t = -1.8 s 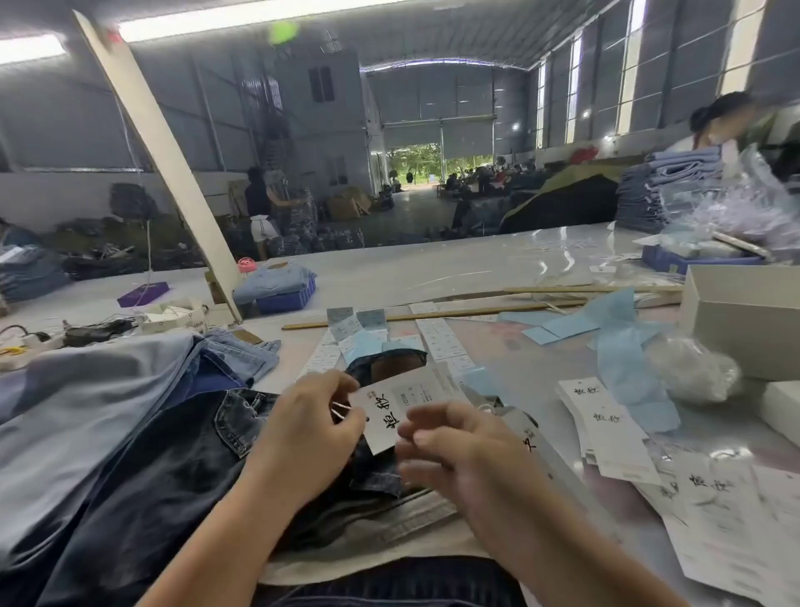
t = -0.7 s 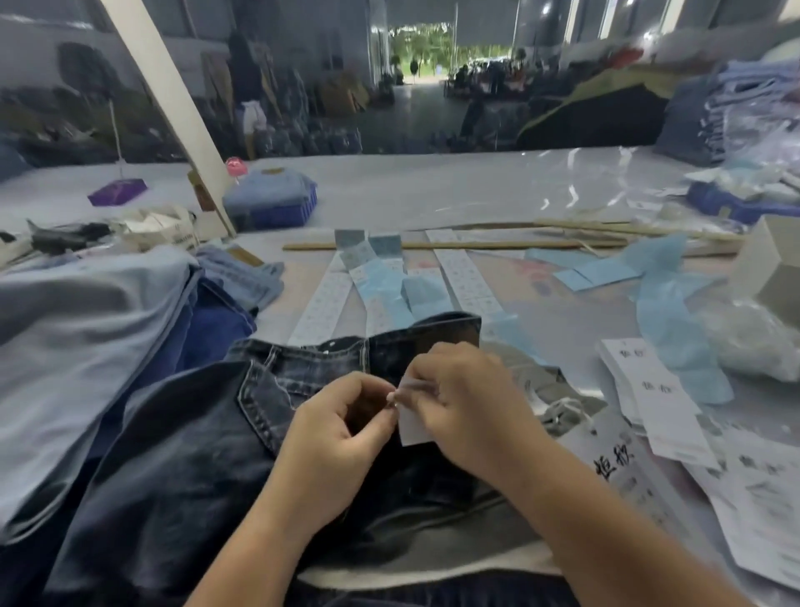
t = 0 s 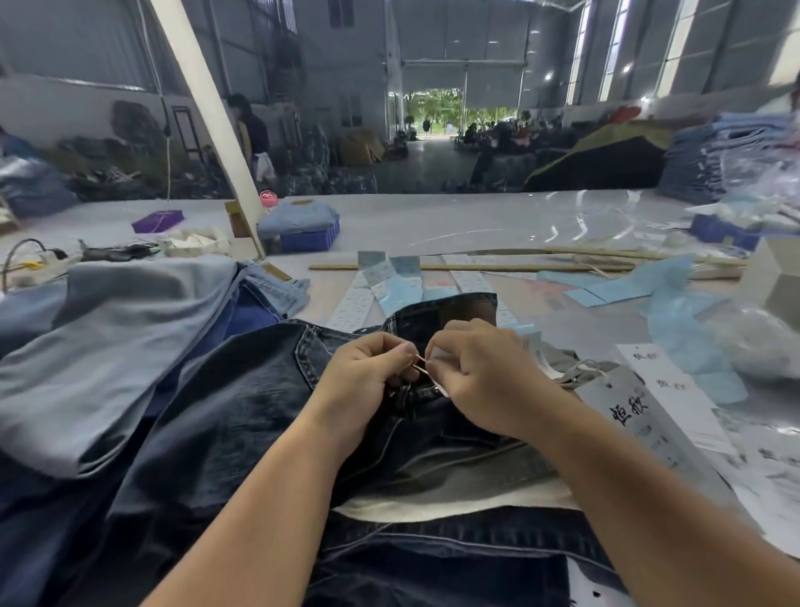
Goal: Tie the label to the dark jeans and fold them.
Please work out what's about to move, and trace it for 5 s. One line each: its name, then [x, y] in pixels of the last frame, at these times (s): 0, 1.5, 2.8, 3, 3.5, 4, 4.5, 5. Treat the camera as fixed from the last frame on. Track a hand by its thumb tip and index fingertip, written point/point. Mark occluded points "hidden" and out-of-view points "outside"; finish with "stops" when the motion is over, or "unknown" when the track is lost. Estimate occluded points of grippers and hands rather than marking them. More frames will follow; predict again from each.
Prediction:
white paper label with string: [440, 382] [499, 355] [503, 372] [535, 385] [634, 427] [766, 388] outside outside
left hand: [413, 349]/[421, 358] [412, 371]/[396, 367] [402, 341]/[412, 323] [454, 336]/[455, 305] [583, 336]/[586, 357] [713, 340]/[713, 374] outside outside/[782, 434]
right hand: [426, 357]/[436, 377] [436, 378]/[445, 394] [508, 356]/[510, 361] [527, 327]/[530, 332] [610, 334]/[605, 346] [750, 375]/[775, 361] outside outside

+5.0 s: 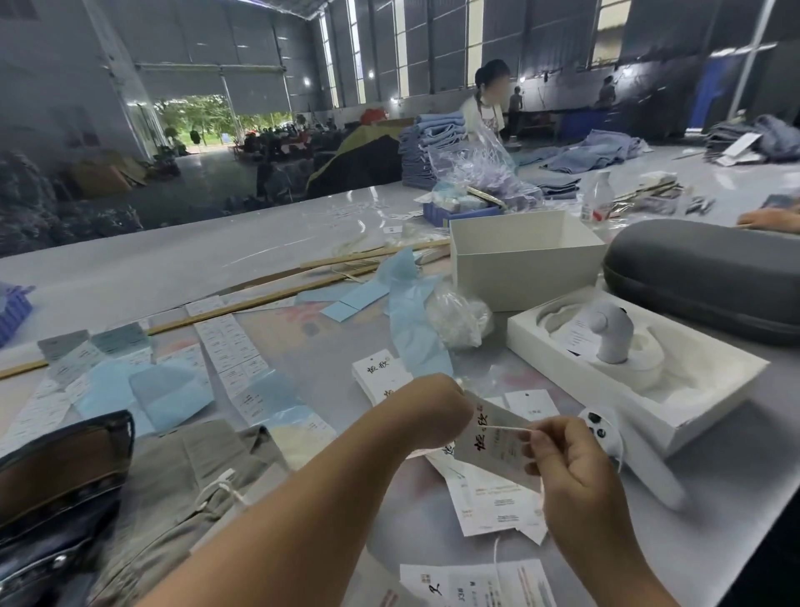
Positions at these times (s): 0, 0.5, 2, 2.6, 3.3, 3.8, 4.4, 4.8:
dark denim jeans: [56, 519] [56, 519] [56, 519] [56, 519] [56, 519] [56, 519] outside outside
white paper label with string: [500, 441] [514, 458] [454, 468] [473, 446] [466, 473] [466, 473] hidden hidden
left hand: [458, 405]/[455, 423] [455, 418]/[454, 421] [451, 421]/[449, 430] [433, 382]/[433, 384] [446, 364]/[459, 356] [202, 378]/[210, 368] outside outside
right hand: [534, 434]/[525, 437] [596, 400]/[594, 407] [480, 456]/[472, 445] [459, 475]/[451, 470] [460, 424]/[452, 402] [215, 475]/[199, 473] outside/[10, 601] outside

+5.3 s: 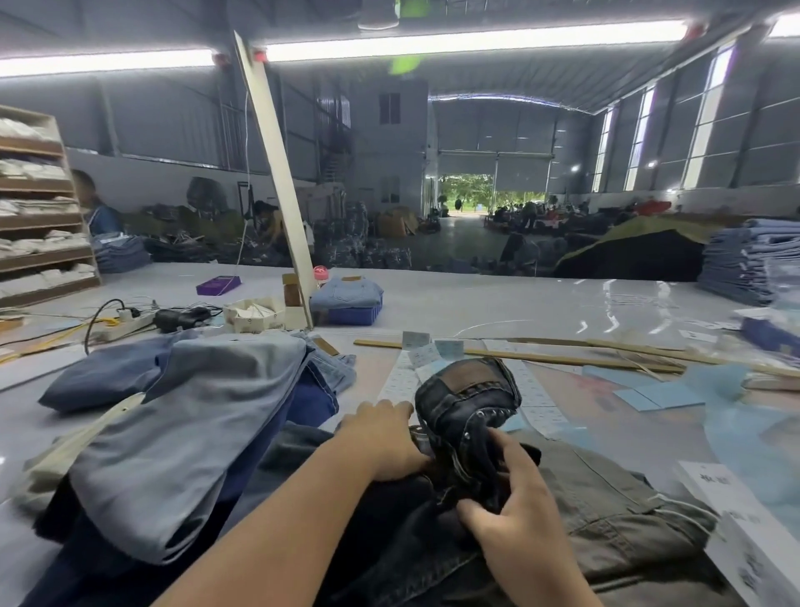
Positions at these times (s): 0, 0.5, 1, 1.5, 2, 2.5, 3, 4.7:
dark denim jeans: [406, 513] [405, 487] [320, 415] [330, 451] [277, 426] [232, 420] [233, 439] [225, 396]
left hand: [442, 456]/[412, 418] [427, 445]/[444, 426] [289, 321]/[304, 332] [296, 393]/[297, 393] [275, 309]/[277, 319] [221, 368]/[217, 336] [230, 386]/[206, 362] [212, 346]/[200, 331]
right hand: [460, 503]/[467, 425] [458, 477]/[449, 398] [331, 327]/[321, 301] [333, 364]/[316, 348] [286, 391]/[284, 350] [235, 363]/[239, 338] [252, 375]/[266, 366] [275, 337]/[260, 347]

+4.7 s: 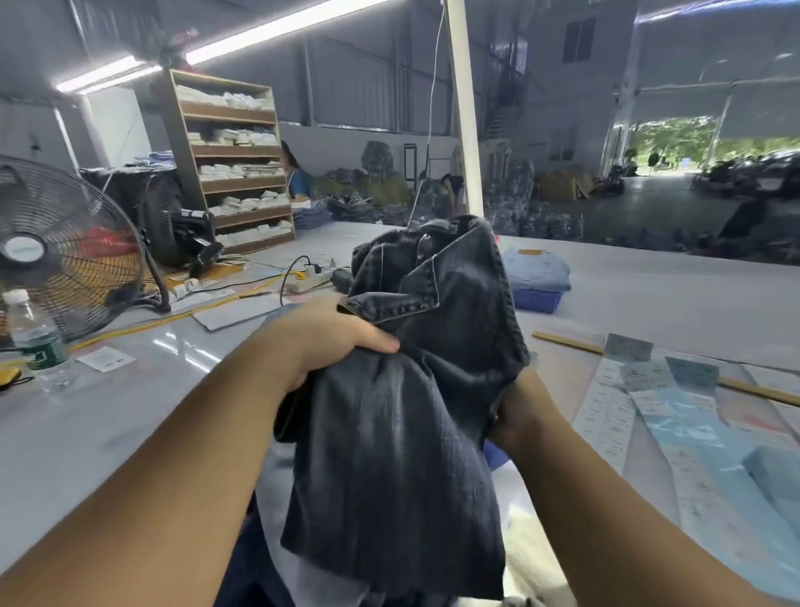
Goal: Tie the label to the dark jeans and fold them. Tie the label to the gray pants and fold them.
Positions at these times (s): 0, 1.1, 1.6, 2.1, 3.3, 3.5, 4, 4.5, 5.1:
dark denim jeans: [406, 407] [425, 434] [638, 574] stops
left hand: [404, 351]/[386, 321] [413, 394]/[402, 339] outside/[791, 521] unknown
right hand: [473, 340]/[450, 347] [435, 421]/[450, 374] outside unknown

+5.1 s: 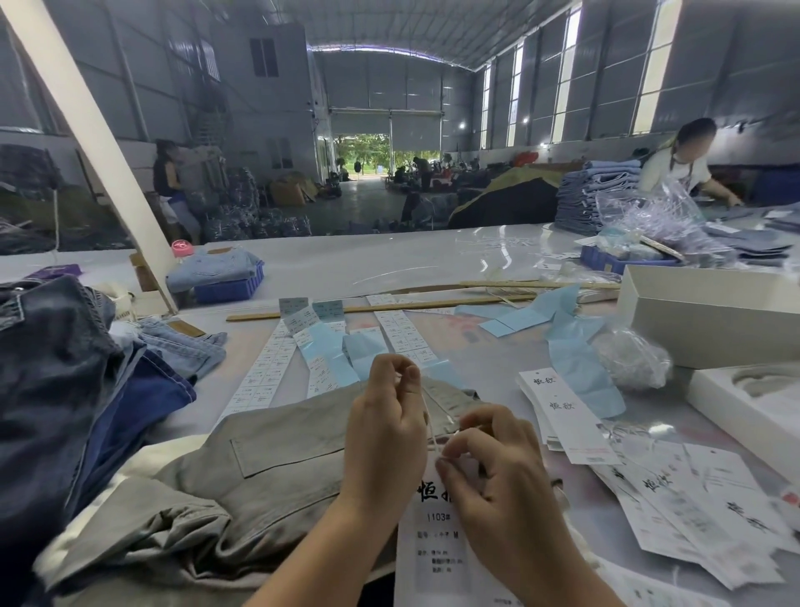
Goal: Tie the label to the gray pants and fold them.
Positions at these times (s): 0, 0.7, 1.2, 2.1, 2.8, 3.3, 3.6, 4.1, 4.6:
gray pants: [288, 482] [288, 482] [288, 482] [288, 482] [288, 482] [288, 482] [288, 482] [328, 479] [312, 475]
white label marked 1103: [444, 538] [514, 506] [657, 520] [727, 532] [706, 502] [693, 503] stops
left hand: [413, 364]/[422, 376] [508, 426]/[519, 438] [575, 397]/[576, 387] [700, 471]/[691, 473] [656, 413]/[656, 410] [650, 381]/[665, 377] [497, 369]/[480, 366] [419, 413]/[385, 387] [404, 422]/[388, 398]
right hand: [438, 461]/[442, 467] [543, 410]/[542, 426] [628, 438]/[631, 436] [691, 476]/[688, 477] [676, 449]/[674, 420] [655, 467]/[649, 449] [582, 423]/[578, 405] [454, 464]/[491, 431] [404, 412]/[442, 373]

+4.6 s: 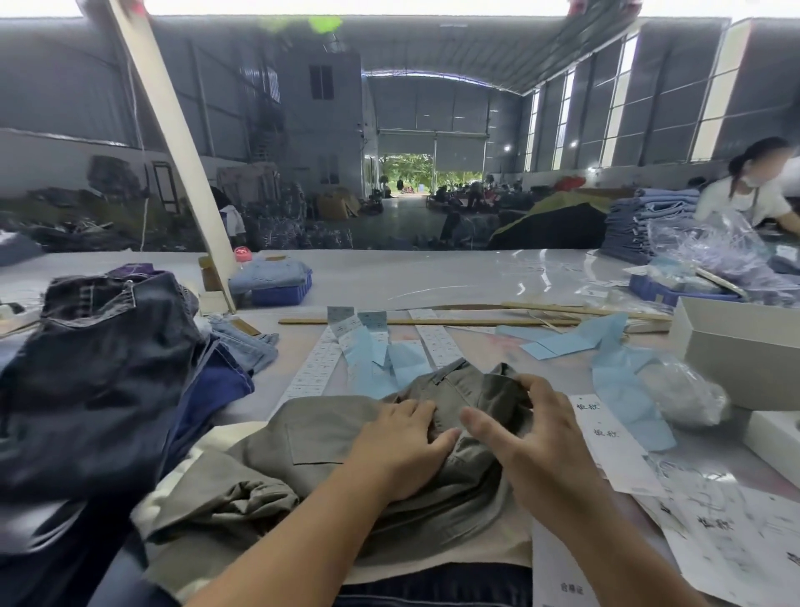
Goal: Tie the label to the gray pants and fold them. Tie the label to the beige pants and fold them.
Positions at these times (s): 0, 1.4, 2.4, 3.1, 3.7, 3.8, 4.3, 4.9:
gray pants: [362, 469] [368, 369] [148, 305] [98, 362] [218, 358] stops
white certificate tag: [562, 573] hidden hidden hidden hidden hidden [583, 585] [584, 601]
left hand: [453, 428]/[436, 405] [379, 294]/[369, 265] [144, 222]/[105, 198] [100, 330]/[23, 311] [280, 345]/[258, 306] [338, 361]/[321, 345] [501, 431]/[488, 443] [536, 473]/[541, 470]
right hand: [461, 414]/[497, 383] [318, 362]/[356, 284] [171, 276]/[210, 263] [148, 347]/[207, 327] [250, 416]/[259, 407] [318, 433]/[323, 411] [537, 475]/[547, 467] [552, 491]/[552, 481]

